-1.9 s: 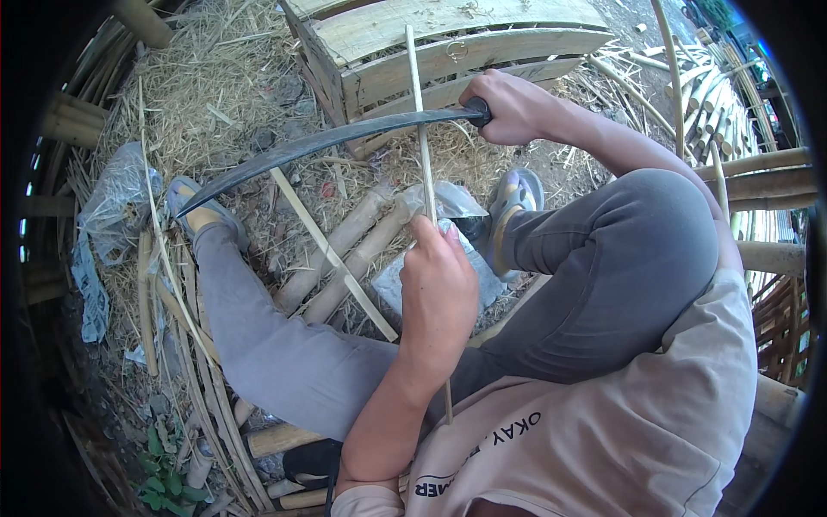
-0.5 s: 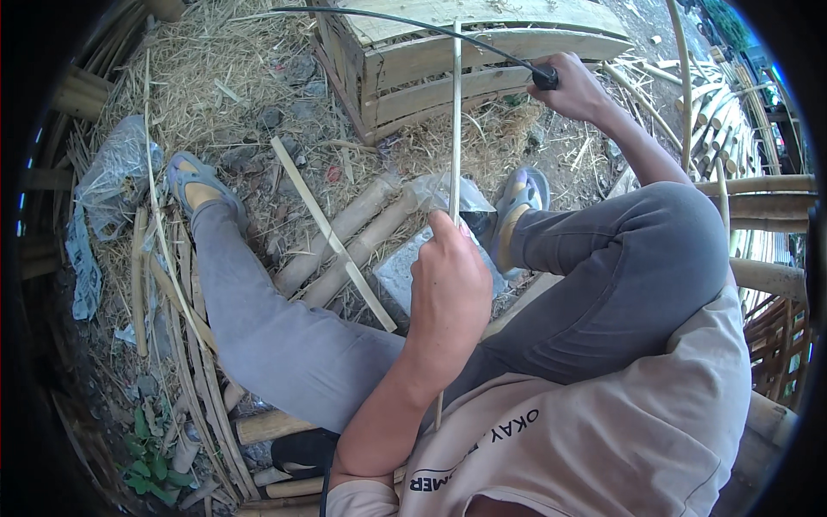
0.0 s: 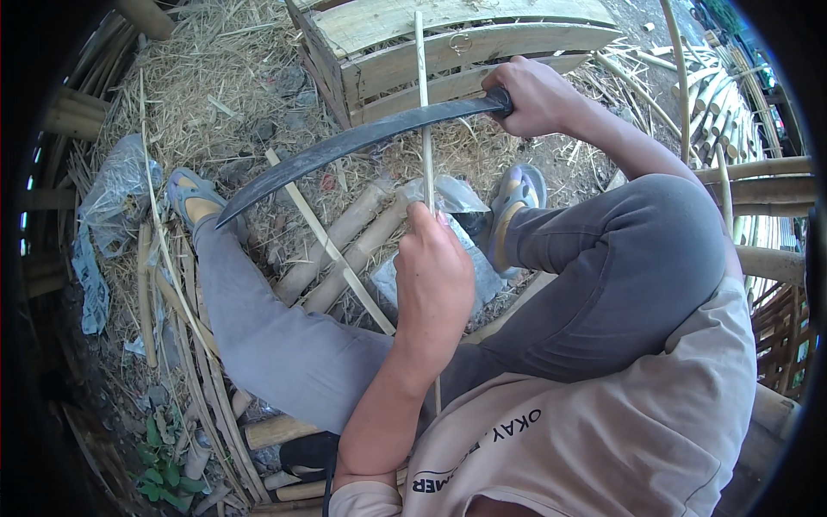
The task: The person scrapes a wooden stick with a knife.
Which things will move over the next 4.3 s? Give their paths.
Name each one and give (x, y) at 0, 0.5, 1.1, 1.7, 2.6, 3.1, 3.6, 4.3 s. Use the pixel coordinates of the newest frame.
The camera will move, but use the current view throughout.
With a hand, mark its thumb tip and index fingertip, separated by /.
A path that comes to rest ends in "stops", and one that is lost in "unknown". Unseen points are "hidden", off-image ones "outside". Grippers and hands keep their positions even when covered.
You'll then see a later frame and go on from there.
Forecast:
long dark machete knife: (381, 129) (396, 78) (386, 103) (402, 46) (385, 133) (405, 46) (387, 145) (369, 160)
left hand: (439, 218)/(435, 228) (443, 216)/(438, 229) (441, 217)/(434, 224) (436, 222)/(429, 226) (447, 211)/(437, 229) (423, 203)/(451, 220) (414, 204)/(443, 221) (417, 178)/(447, 210)
right hand: (498, 110)/(495, 99) (511, 82)/(501, 71) (511, 93)/(499, 82) (519, 71)/(508, 60) (511, 110)/(495, 96) (521, 94)/(512, 80) (505, 130)/(512, 121) (497, 123)/(492, 118)

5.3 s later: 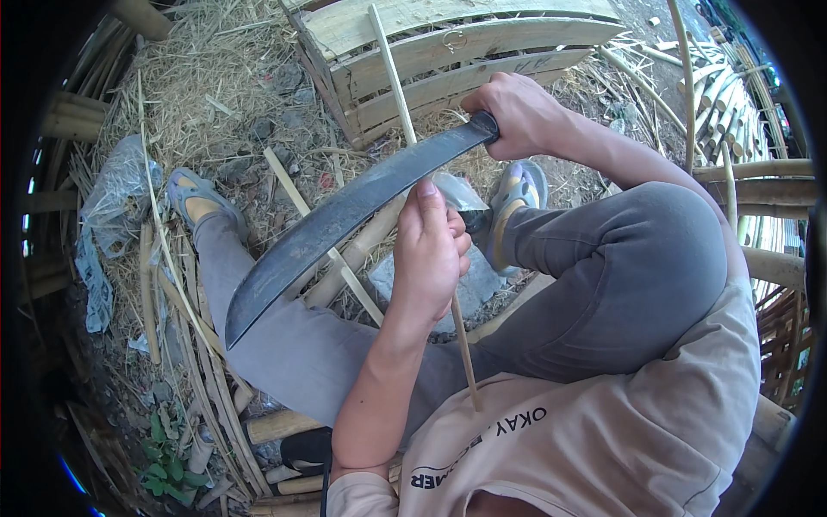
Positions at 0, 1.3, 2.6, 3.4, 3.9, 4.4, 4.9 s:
long dark machete knife: (372, 190) (350, 159) (350, 97) (346, 147) (367, 96) (411, 27) (347, 113)
thin bamboo stick: (429, 204) (423, 211) (426, 228) (425, 223) (423, 227) (434, 242) (429, 219)
left hand: (421, 174)/(444, 213) (417, 185)/(439, 216) (430, 213)/(447, 250) (428, 208)/(445, 245) (427, 212)/(441, 248) (437, 223)/(448, 253) (428, 194)/(452, 224)
right hand: (497, 134)/(495, 122) (480, 113)/(472, 99) (491, 88)/(472, 72) (484, 110)/(469, 99) (499, 87)/(489, 74) (534, 62)/(523, 52) (455, 113)/(488, 101)

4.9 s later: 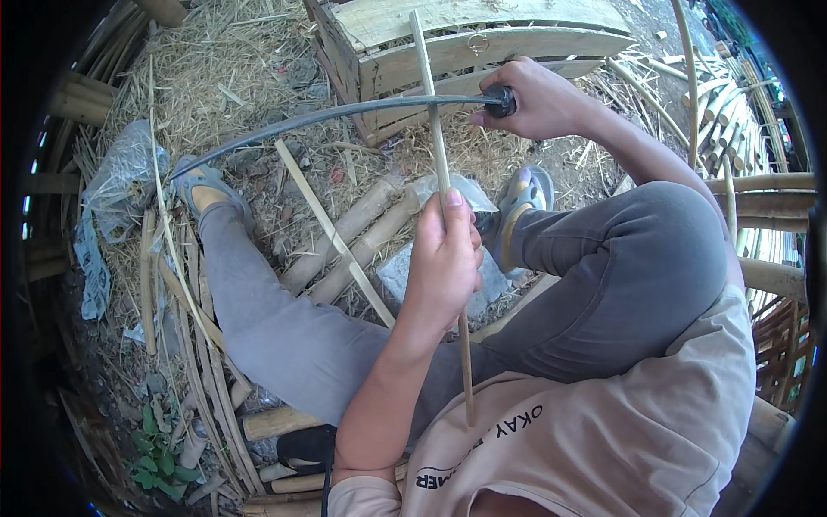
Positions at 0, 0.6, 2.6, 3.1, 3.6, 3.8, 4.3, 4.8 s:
long dark machete knife: (368, 106) (375, 125) (374, 136) (388, 79) (378, 127) (378, 123) (422, 43) (380, 139)
left hand: (449, 189)/(471, 219) (449, 189)/(468, 228) (442, 202)/(467, 240) (452, 206)/(472, 238) (458, 211)/(467, 241) (453, 209)/(465, 242) (453, 206)/(466, 238) (459, 213)/(468, 243)
right hand: (475, 113)/(506, 104) (506, 104)/(495, 91) (505, 107)/(489, 89) (516, 94)/(509, 87) (507, 107)/(493, 93) (507, 99)/(494, 85) (536, 83)/(529, 74) (508, 103)/(505, 95)

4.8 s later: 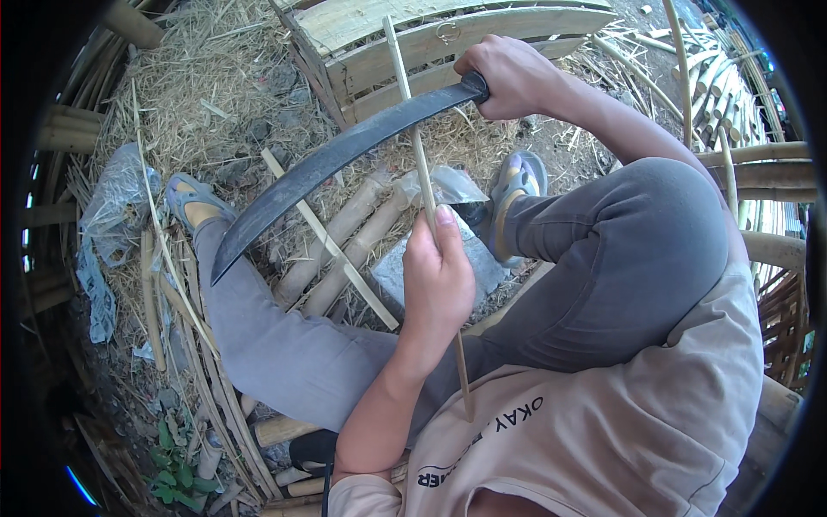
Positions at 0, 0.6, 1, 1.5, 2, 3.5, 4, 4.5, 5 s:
long dark machete knife: (359, 140) (375, 69) (365, 62) (376, 38) (375, 37) outside outside (402, 66) (387, 110)
thin bamboo stick: (432, 213) (426, 222) (427, 224) (426, 226) (423, 224) (424, 213) (435, 197) (455, 198) (445, 205)
left hand: (442, 208)/(455, 238) (432, 210)/(447, 246) (437, 215)/(448, 247) (434, 214)/(447, 243) (428, 213)/(443, 248) (428, 211)/(446, 248) (421, 166)/(446, 176) (442, 169)/(469, 188) (435, 194)/(465, 222)
right hand: (487, 90)/(483, 81) (503, 84)/(496, 74) (493, 69)/(486, 54) (495, 65)/(491, 59) (500, 61)/(497, 56) (502, 66)/(523, 68) (478, 53)/(509, 58) (504, 112)/(540, 101) (501, 125)/(520, 95)

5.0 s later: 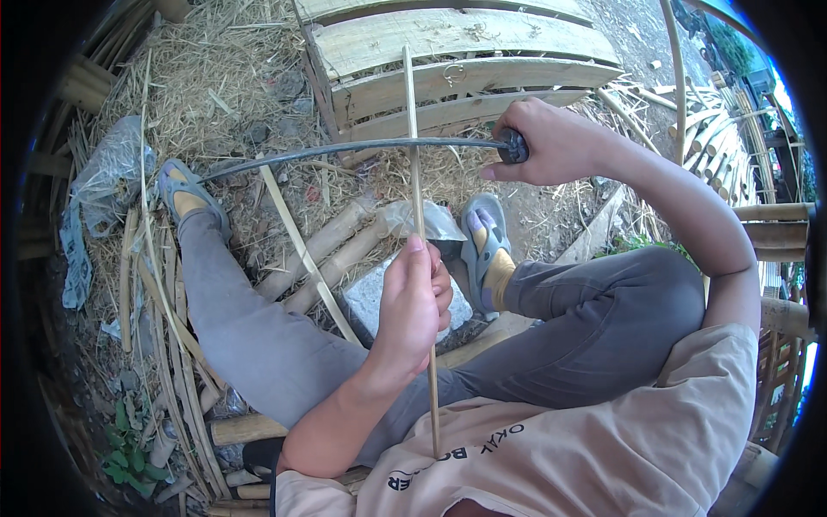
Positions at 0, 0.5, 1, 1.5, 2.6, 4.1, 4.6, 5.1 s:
long dark machete knife: (381, 143) (387, 169) (374, 184) (371, 175) (347, 200) (321, 177) (334, 167) (351, 157)
thin bamboo stick: (421, 246) (425, 234) (417, 249) (405, 256) stops
left hand: (413, 234)/(438, 264) (424, 242)/(443, 275) (411, 253)/(433, 281) (396, 246)/(420, 267) (393, 250)/(417, 276) (393, 251)/(418, 275) (400, 254)/(424, 282) (395, 254)/(418, 284)
right hand: (487, 175)/(511, 146) (491, 160)/(514, 140) (482, 169)/(497, 152) (474, 161)/(498, 140) (485, 162)/(477, 152) (468, 190)/(456, 169) (477, 152)/(462, 126) (490, 139)/(476, 115)

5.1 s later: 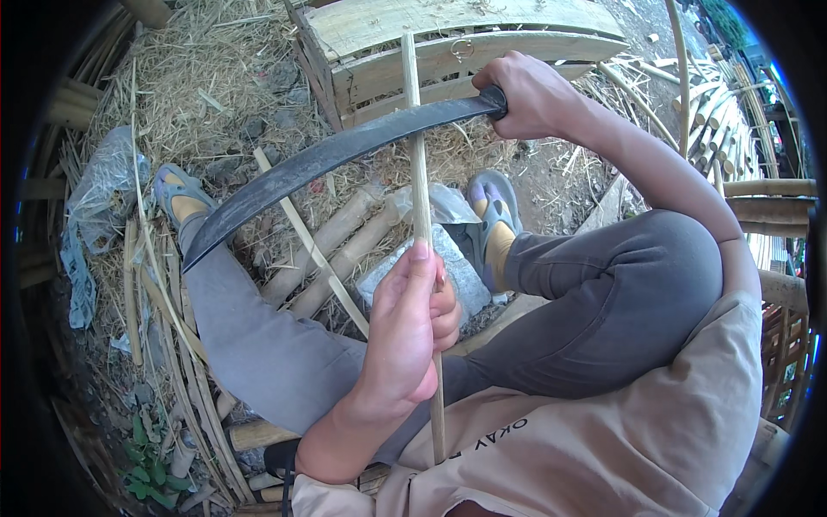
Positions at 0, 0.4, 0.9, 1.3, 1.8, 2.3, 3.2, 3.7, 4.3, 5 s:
long dark machete knife: (355, 143) (400, 100) (359, 118) (350, 109) (387, 55) outside (340, 149) (346, 182) (351, 158) (392, 36)
thin bamboo stick: (423, 240) (423, 244) (422, 244) (426, 250) (424, 257) (421, 249) (419, 234) (420, 233) (415, 239) (414, 236)
left hand: (415, 244)/(443, 274) (415, 244)/(440, 274) (414, 242)/(439, 273) (421, 253)/(443, 288) (418, 263)/(440, 299) (409, 260)/(435, 295) (420, 231)/(441, 241) (426, 227)/(442, 248) (423, 232)/(436, 254) (425, 246)/(435, 263)
right hand: (502, 116)/(485, 92) (536, 97)/(521, 77) (516, 118)/(503, 109) (502, 101)/(490, 84) (530, 59)/(523, 54) (578, 20)/(582, 15) (467, 140)/(489, 127) (496, 139)/(476, 116) (496, 128)/(475, 98) (517, 92)/(515, 81)

